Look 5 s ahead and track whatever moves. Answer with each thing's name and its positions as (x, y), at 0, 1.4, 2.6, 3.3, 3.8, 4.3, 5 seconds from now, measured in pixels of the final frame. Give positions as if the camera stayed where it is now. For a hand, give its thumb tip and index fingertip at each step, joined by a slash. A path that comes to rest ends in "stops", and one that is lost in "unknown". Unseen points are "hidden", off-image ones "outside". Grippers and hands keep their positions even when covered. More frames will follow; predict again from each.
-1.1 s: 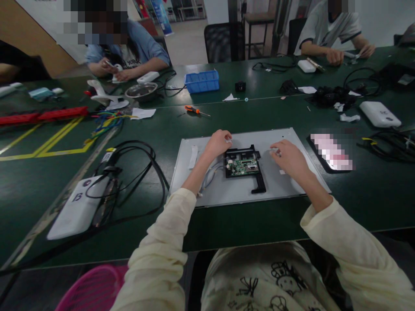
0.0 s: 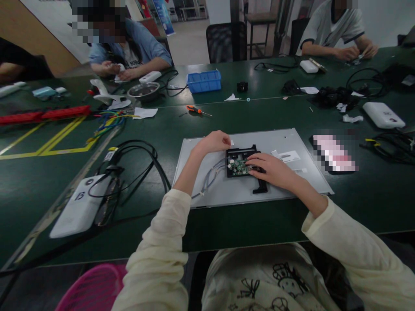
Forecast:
left hand: (227, 147)/(230, 148) (231, 145)/(234, 145) (232, 145)/(233, 147) (234, 146)/(232, 147) (231, 140)/(229, 141) (241, 147)/(237, 150) (257, 171)/(260, 165)
right hand: (250, 172)/(244, 165) (251, 173)/(244, 166) (251, 173)/(245, 166) (252, 173)/(245, 165) (275, 151)/(272, 145) (277, 157)/(272, 152) (274, 155)/(271, 156)

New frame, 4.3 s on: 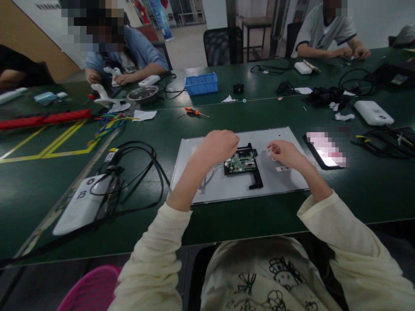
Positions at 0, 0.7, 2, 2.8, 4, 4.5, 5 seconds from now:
long white tape strip: (193, 151) (193, 151) (193, 151) (193, 157) (205, 177) (205, 176) (208, 180)
small white tape piece: (270, 152) (265, 157) (259, 162) (260, 161) (258, 164) stops
left hand: (235, 145)/(232, 148) (251, 168)/(255, 163) (251, 171)/(257, 164) (191, 152)/(196, 146) (200, 167)/(202, 169) (204, 166)/(205, 164) (208, 179)/(205, 179)
right hand: (271, 154)/(267, 150) (268, 153)/(265, 153) (261, 162)/(259, 164) (260, 152)/(262, 160) (220, 206)/(211, 186) (216, 211)/(210, 193) (215, 210)/(210, 193)

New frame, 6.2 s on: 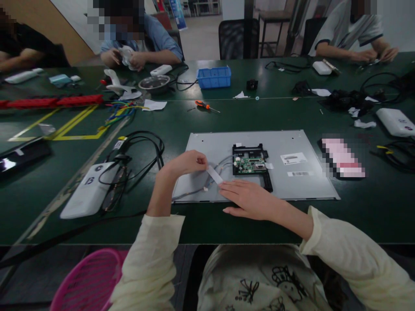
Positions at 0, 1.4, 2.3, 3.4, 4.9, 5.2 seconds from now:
long white tape strip: (215, 175) (218, 180) (200, 162) hidden hidden hidden
small white tape piece: (239, 144) (239, 144) (239, 144) (239, 144) (235, 137) (231, 130)
small white tape piece: (269, 166) (269, 166) (270, 163) (285, 154) stops
left hand: (205, 168)/(205, 171) (215, 167)/(213, 166) (202, 148)/(206, 141) (226, 143)/(228, 141) (232, 137)/(236, 134) (229, 132)/(233, 128)
right hand: (224, 212)/(218, 194) (272, 158)/(266, 155) (273, 164)/(272, 164) (259, 171)/(252, 159) stops

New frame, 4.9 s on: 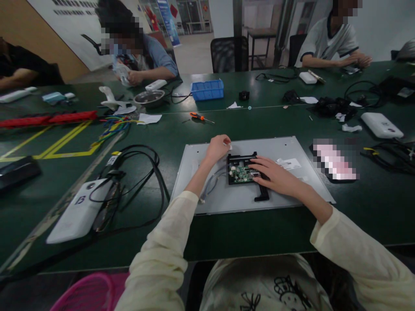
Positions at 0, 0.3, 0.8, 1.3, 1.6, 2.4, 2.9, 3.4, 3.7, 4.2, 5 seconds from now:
small white tape piece: (230, 147) (226, 141) (226, 142) (226, 143) (226, 144) (232, 150) (236, 154) (235, 155) (235, 154) hidden hidden
left hand: (228, 147)/(231, 144) (224, 142)/(228, 138) (225, 154)/(230, 153) (226, 152)/(228, 152) (222, 145)/(227, 141) (225, 144)/(227, 144) (236, 151)/(239, 152) (231, 153)/(238, 153) stops
right hand: (254, 180)/(247, 167) (255, 179)/(247, 166) (280, 162)/(277, 156) (280, 163)/(277, 162) (273, 162)/(268, 158) (253, 183)/(243, 179) (253, 183)/(243, 180) (253, 183)/(244, 179) (253, 183)/(244, 179) (254, 183)/(243, 180) (269, 163)/(262, 157)

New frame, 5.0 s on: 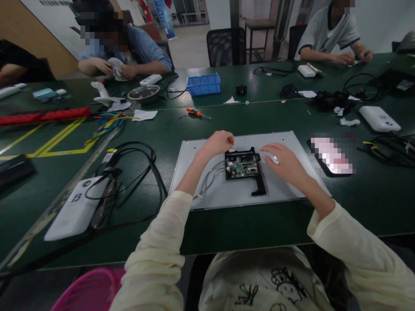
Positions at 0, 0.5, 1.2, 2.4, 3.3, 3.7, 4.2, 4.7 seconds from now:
small white tape piece: (276, 159) (276, 158) (278, 158) (264, 163) (263, 166) stops
left hand: (229, 146)/(233, 147) (232, 151)/(234, 150) (222, 152)/(226, 149) (252, 167)/(258, 160) (256, 174)/(262, 169) (254, 169)/(259, 163) (203, 155)/(206, 147) (194, 164)/(197, 159)
right hand: (266, 158)/(259, 152) (277, 159)/(276, 154) (275, 159)/(272, 160) (269, 160)/(267, 160) (265, 168)/(262, 167) (265, 167)/(263, 167) (264, 165)/(261, 165) (261, 168)/(256, 168)

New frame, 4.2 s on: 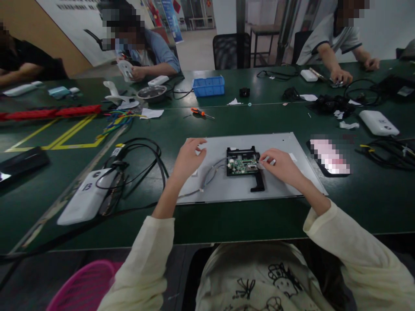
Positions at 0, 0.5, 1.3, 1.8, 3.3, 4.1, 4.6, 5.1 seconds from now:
long white tape strip: (195, 171) (194, 164) (212, 176) (207, 174) (212, 177) (210, 174) stops
small white tape piece: (261, 165) (261, 166) (260, 167) (260, 167) (260, 167) (262, 165) (261, 166) (274, 156)
left hand: (205, 151)/(208, 144) (196, 160)/(199, 155) (207, 170)/(208, 168) (203, 162)/(205, 159) (206, 164)/(208, 165) (244, 153)/(246, 154) (256, 166)/(254, 165) (255, 166)/(253, 165)
right hand: (263, 163)/(260, 163) (260, 165)/(255, 165) (233, 185)/(224, 176) (219, 205)/(214, 188) (225, 201)/(218, 191) (265, 167)/(261, 164) (262, 168)/(260, 166) (277, 155)/(276, 155)

